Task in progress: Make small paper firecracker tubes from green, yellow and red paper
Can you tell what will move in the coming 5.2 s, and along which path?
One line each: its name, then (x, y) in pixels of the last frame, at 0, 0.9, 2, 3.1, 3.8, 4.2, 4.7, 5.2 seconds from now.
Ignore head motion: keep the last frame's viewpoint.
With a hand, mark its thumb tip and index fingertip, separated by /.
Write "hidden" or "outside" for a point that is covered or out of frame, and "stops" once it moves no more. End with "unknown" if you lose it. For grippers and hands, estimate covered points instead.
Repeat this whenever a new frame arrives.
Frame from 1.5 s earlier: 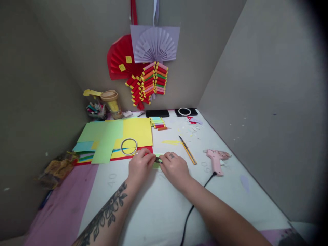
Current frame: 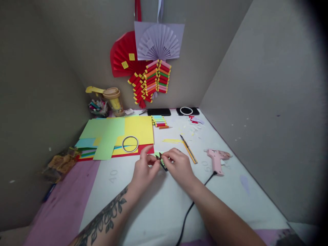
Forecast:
left hand: (157, 161)/(152, 146) (160, 160)/(152, 147) (163, 159)/(164, 155) (158, 158)/(160, 158) (156, 157)/(154, 148) (157, 158)/(159, 158) (157, 157)/(158, 160) (161, 157)/(159, 160)
right hand: (165, 156)/(162, 159) (169, 153)/(168, 157) (168, 153)/(166, 153) (161, 158)/(161, 161) (161, 160)/(157, 160) (162, 158)/(159, 159) (163, 158)/(163, 159) (163, 159)/(164, 162)

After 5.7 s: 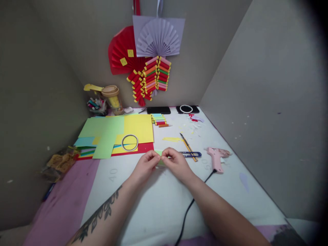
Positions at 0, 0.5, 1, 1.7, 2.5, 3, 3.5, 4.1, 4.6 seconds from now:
small green paper square: (160, 157) (161, 157) (160, 158) (162, 158) (159, 158) (160, 155) (157, 146) stops
left hand: (162, 156)/(158, 161) (160, 157)/(161, 159) (158, 155)/(158, 159) (153, 156)/(155, 158) (152, 162)/(151, 163) (155, 159)/(151, 164) (157, 155)/(153, 160) (154, 153)/(149, 158) (159, 158)/(156, 161)
right hand: (163, 157)/(164, 159) (165, 157)/(166, 159) (164, 157)/(163, 160) (202, 119)/(201, 120) (163, 158)/(161, 149) (164, 150)/(163, 147) (163, 150)/(166, 156) (165, 146)/(166, 148) (164, 149)/(170, 144)

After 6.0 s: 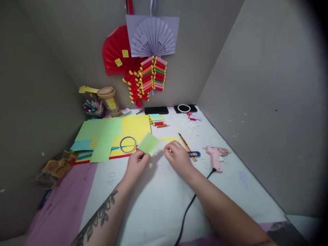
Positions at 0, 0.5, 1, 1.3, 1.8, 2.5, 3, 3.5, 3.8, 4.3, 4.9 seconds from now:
small green paper square: (149, 144) (149, 143) (156, 150) (158, 157) (157, 161) (155, 163) (156, 161) (153, 156) (152, 156) (151, 151) (159, 164)
left hand: (149, 155)/(146, 161) (147, 154)/(145, 161) (150, 161)/(147, 166) (149, 154)/(149, 158) (149, 152)/(150, 153) (151, 157)/(154, 158) (153, 159)/(155, 158) (144, 150)/(146, 152) (150, 157)/(152, 156) (142, 148)/(143, 150) (150, 162)/(149, 157)
right hand: (168, 149)/(166, 152) (154, 155)/(154, 156) (176, 135)/(175, 130) (161, 150)/(162, 144) (163, 149)/(165, 147) (156, 156)/(153, 155) (159, 155)/(154, 156) (178, 138)/(175, 140) (153, 155)/(152, 156) (196, 121)/(195, 121) (193, 163)/(189, 157)

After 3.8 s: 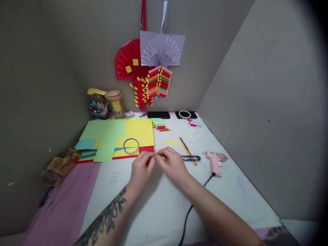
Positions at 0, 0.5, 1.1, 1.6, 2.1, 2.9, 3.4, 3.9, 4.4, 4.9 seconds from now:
small green paper square: (156, 157) (155, 152) (161, 166) (164, 169) stops
narrow yellow paper strip: (172, 142) (172, 142) (172, 142) (172, 142) (166, 143) (173, 154) (182, 153) (173, 169) (169, 174) (169, 174)
left hand: (154, 157)/(156, 157) (146, 149)/(146, 151) (152, 163)/(151, 158) (152, 166)/(152, 161) (152, 167)/(152, 162) (159, 163)/(161, 167) (162, 174)/(163, 169) (156, 172)/(163, 172) stops
right hand: (157, 156)/(156, 157) (197, 126)/(195, 126) (194, 166)/(190, 160) (182, 154)/(177, 150) (166, 137)/(164, 138) (172, 151)/(174, 153) (178, 154)/(183, 153) (172, 168)/(174, 166) (170, 173)/(170, 171) (170, 173)/(170, 172)

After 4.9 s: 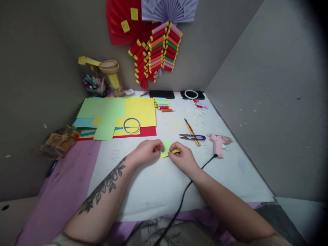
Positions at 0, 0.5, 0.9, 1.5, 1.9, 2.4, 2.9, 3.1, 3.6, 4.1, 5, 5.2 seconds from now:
small green paper square: (166, 147) (166, 147) (167, 146) (169, 147) (168, 147) (168, 146) (166, 148) (171, 132) (152, 134) (154, 137) (157, 142) (160, 147)
narrow yellow paper strip: (171, 153) (170, 153) (170, 152) (170, 154) (170, 154) (172, 153) (169, 155) (172, 140) (154, 142) (156, 145) (157, 152) (159, 156)
left hand: (156, 152)/(163, 151) (157, 154)/(163, 151) (158, 154)/(163, 151) (157, 154)/(166, 153) (158, 155)/(169, 155) (161, 156)/(168, 158) (153, 154)/(159, 160) (153, 138)/(155, 134) (146, 130)/(147, 135) (148, 134)/(144, 134) (152, 138)/(150, 137) (155, 141)/(153, 139)
right hand: (171, 153)/(171, 152) (171, 153)/(170, 152) (172, 151)/(172, 150) (179, 151)/(177, 148) (179, 152)/(176, 149) (172, 152)/(174, 145) (176, 148)/(179, 144) (180, 139)/(185, 137) (180, 120)/(176, 121) (175, 120)/(174, 123) (178, 116)/(176, 119) (177, 124)/(179, 127)

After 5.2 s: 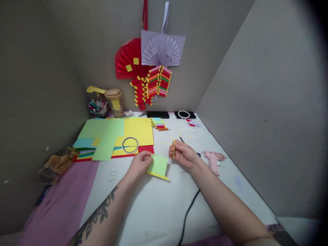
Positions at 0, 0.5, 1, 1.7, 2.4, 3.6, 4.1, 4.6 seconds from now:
narrow yellow paper strip: (158, 176) (158, 174) (161, 179) (162, 177) (163, 177) (163, 177) (158, 171) (160, 168)
narrow yellow paper strip: (174, 149) (166, 152) (171, 149) (161, 158) (162, 158) (162, 158) (160, 154) (162, 152)
left hand: (154, 160)/(152, 158) (155, 157)/(154, 158) (158, 158)/(157, 160) (157, 161)/(156, 161) (160, 160)/(157, 161) (159, 160)/(158, 162) (152, 154)/(151, 156) (153, 154)/(151, 154)
right hand: (174, 143)/(176, 146) (165, 156)/(166, 154) (169, 151)/(173, 152) (164, 159)/(164, 162) (165, 158)/(166, 161) (165, 158)/(165, 161) (163, 157)/(164, 159) (166, 156)/(171, 157)

